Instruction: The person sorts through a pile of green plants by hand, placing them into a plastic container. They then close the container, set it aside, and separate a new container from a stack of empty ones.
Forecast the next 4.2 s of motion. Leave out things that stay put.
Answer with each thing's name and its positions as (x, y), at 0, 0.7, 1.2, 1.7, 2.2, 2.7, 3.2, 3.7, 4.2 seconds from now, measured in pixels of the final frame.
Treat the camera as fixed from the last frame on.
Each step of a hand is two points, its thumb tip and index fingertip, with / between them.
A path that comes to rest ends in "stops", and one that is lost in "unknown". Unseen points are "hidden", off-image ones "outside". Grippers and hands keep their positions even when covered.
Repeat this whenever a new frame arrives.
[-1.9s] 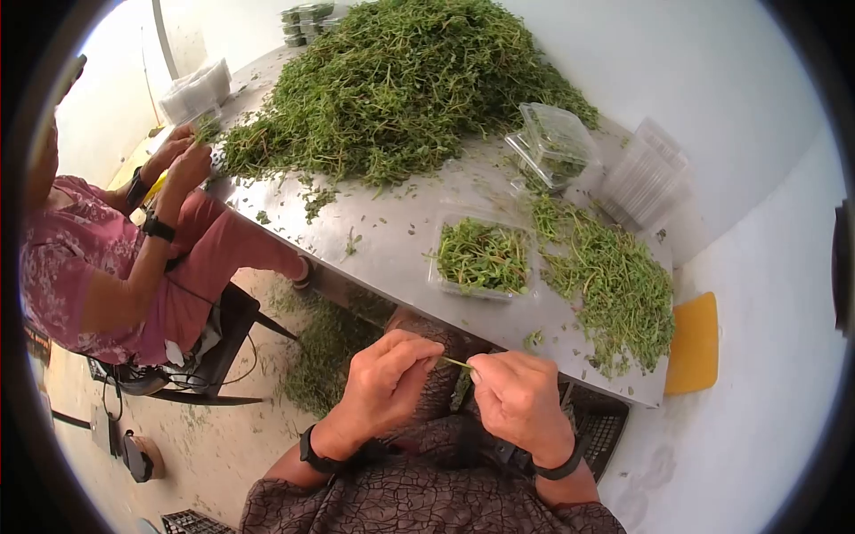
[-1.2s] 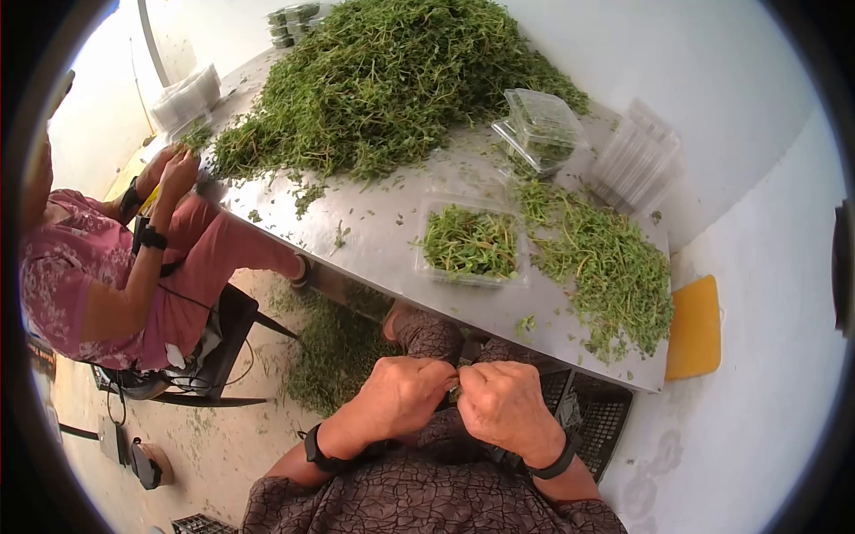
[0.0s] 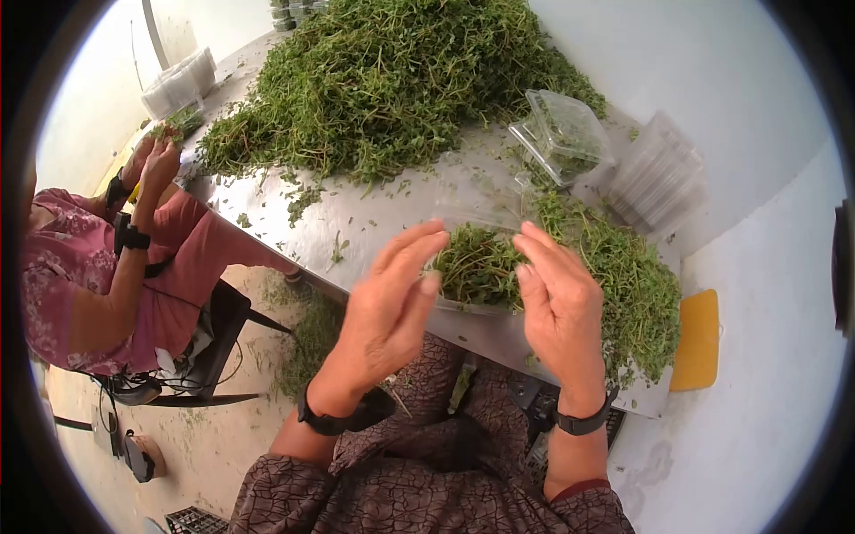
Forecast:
left hand: (432, 279)/(448, 238) (416, 300)/(426, 267) (451, 313)/(456, 275) (423, 315)/(430, 284) (447, 285)/(451, 248) (467, 289)/(460, 252) (493, 312)/(495, 271) (466, 347)/(479, 306) (453, 397)/(469, 388)
right hand: (521, 270)/(523, 240) (469, 272)/(463, 242) (472, 269)/(454, 237) (476, 267)/(459, 230) (500, 259)/(487, 219) (525, 284)/(528, 250) (527, 307)/(532, 274) (618, 316)/(625, 288) (637, 299)/(648, 302)

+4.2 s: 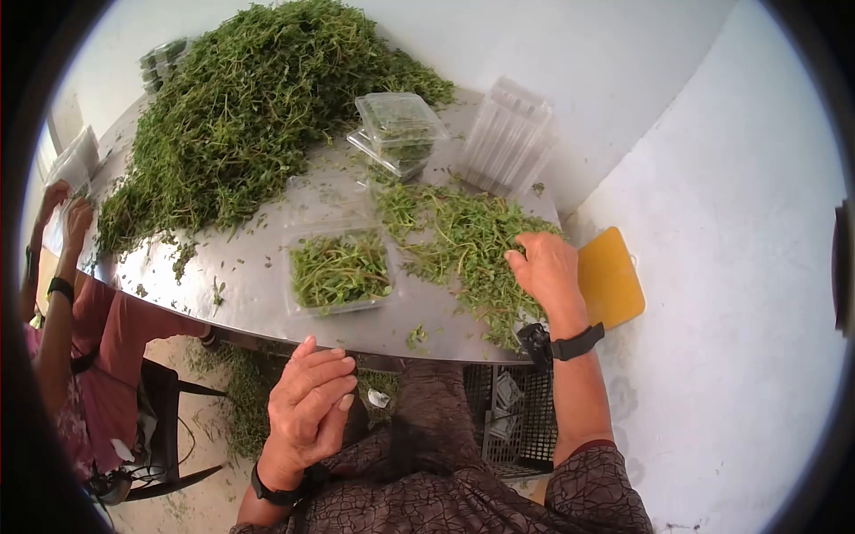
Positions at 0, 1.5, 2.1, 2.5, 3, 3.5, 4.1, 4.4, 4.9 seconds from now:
right hand: (511, 256)/(523, 255) (417, 254)/(417, 251) (507, 259)/(504, 247) (532, 299)/(535, 294) (542, 266)/(541, 267) (509, 290)/(521, 289) (540, 257)/(538, 261) (502, 266)/(511, 256) (498, 270)/(502, 263)

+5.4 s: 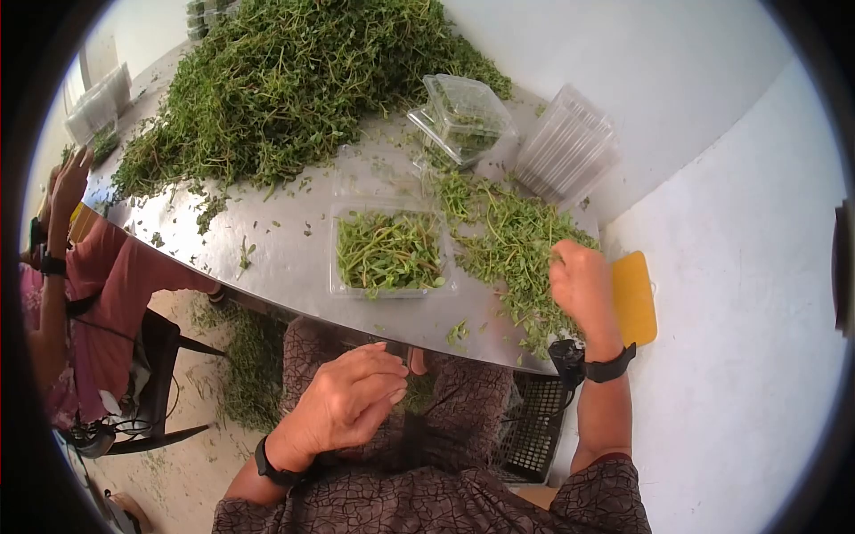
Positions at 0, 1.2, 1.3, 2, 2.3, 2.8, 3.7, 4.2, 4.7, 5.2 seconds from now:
leafy green sprig: hidden (422, 220) (426, 225) (437, 282) (419, 322) (417, 339) (408, 375) hidden hidden hidden
left hand: (395, 396)/(402, 385) (443, 348)/(459, 339) (432, 346)/(449, 337) (418, 326)/(429, 294) (428, 338)/(434, 306) (414, 353)/(419, 346) (399, 337)/(395, 336) (343, 249)/(352, 219) (357, 298)/(371, 264) (380, 296)/(386, 260)
right hand: (555, 264)/(557, 262) (425, 227)/(421, 222) (430, 224)/(426, 220) (450, 289)/(448, 283) (434, 339)/(437, 335) (431, 364)/(435, 361) (440, 318)/(426, 326) (434, 239)/(435, 212) (446, 294)/(449, 268) (431, 293)/(439, 258)

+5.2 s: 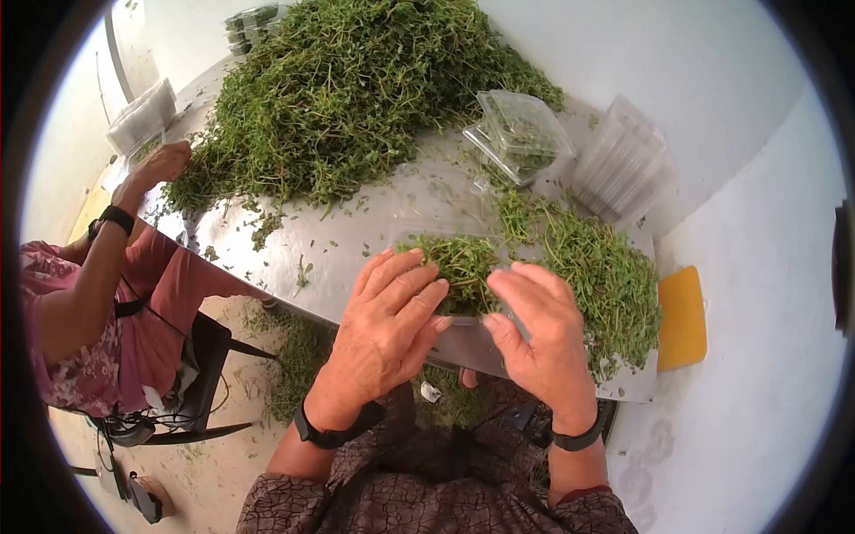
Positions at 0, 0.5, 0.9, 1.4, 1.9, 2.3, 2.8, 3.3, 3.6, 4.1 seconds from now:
left hand: (437, 321)/(444, 286) (445, 316)/(449, 282) (447, 315)/(446, 282) (455, 313)/(454, 277) (444, 302)/(436, 282) (408, 301)/(411, 267) (427, 317)/(425, 291) (492, 323)/(486, 281) (487, 324)/(485, 283) (449, 390)/(447, 365)
right hand: (488, 319)/(497, 285) (493, 288)/(496, 244) (513, 283)/(507, 247) (489, 286)/(478, 256) (492, 285)/(487, 268) (515, 297)/(509, 269) (498, 334)/(494, 313) (526, 369)/(528, 347) (590, 344)/(595, 324) (623, 277)/(632, 276)

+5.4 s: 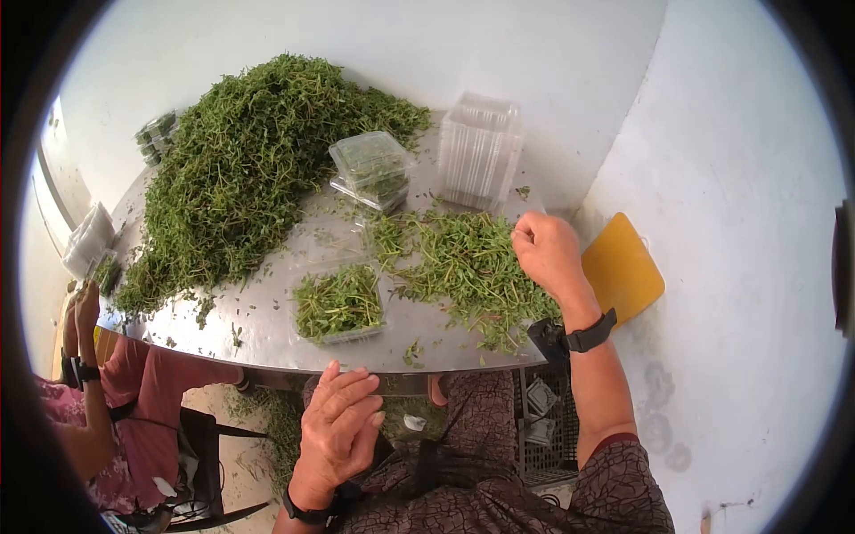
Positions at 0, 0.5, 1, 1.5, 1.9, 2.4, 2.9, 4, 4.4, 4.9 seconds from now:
green sprigs with a long pinkish stem: hidden hidden hidden (500, 234) (486, 254) (435, 347) (396, 369) (370, 403) (362, 403) (352, 403)
left hand: (372, 415)/(377, 402) (384, 423)/(387, 410) (384, 421)/(383, 410) (381, 406)/(387, 391) (393, 366)/(397, 330) (405, 373)/(414, 360) (369, 398)/(377, 396) (346, 414)/(357, 414) (320, 395)/(336, 388) (348, 403)/(344, 359)
right hand: (520, 235)/(524, 242) (494, 256)/(495, 249) (497, 242)/(494, 240) (507, 232)/(501, 231) (517, 240)/(505, 236) (446, 343)/(431, 337) (408, 377)/(402, 368) (383, 395)/(376, 390) (351, 291)/(343, 274) (359, 401)/(347, 386)

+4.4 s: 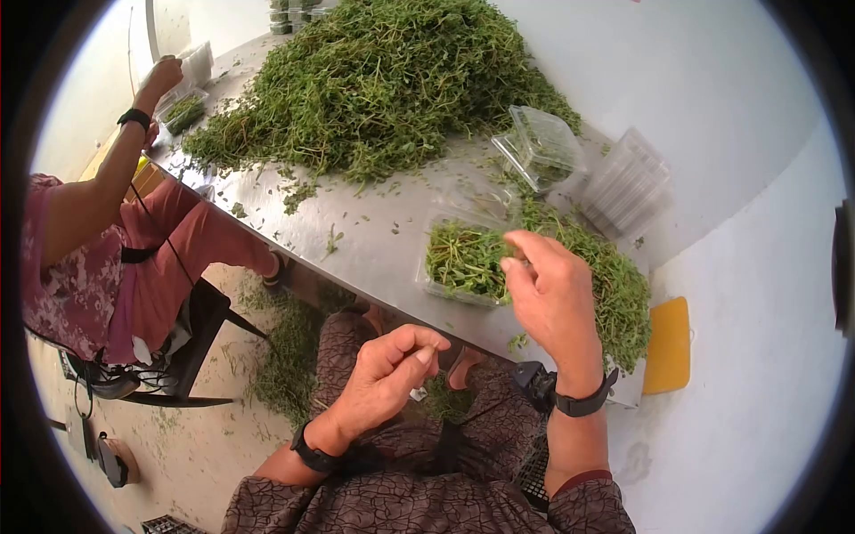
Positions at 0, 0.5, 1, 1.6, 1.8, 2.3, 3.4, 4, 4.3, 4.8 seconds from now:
green sprigs with a long pinkish stem: (473, 376) (461, 373) (482, 372) (463, 263) (478, 266) hidden hidden hidden hidden hidden
short yellow-green plant stem: hidden hidden hidden hidden hidden hidden (567, 267) (500, 365) (494, 370) hidden
left hand: (430, 350)/(447, 350) (458, 371)/(476, 324) (464, 374)/(475, 373) (450, 267)/(463, 258) (450, 269)/(464, 249) (465, 301)/(469, 268) (495, 305)/(502, 267) (469, 372)/(492, 356) (470, 379)/(488, 366) (478, 298)/(502, 285)
right hand: (518, 262)/(519, 242) (472, 374)/(469, 353) (493, 371)/(495, 365) (532, 333)/(529, 326) (539, 322)/(546, 306) (542, 263)/(552, 233) (576, 278)/(578, 274) (509, 369)/(513, 362) (506, 379)/(506, 369) (538, 302)/(539, 296)

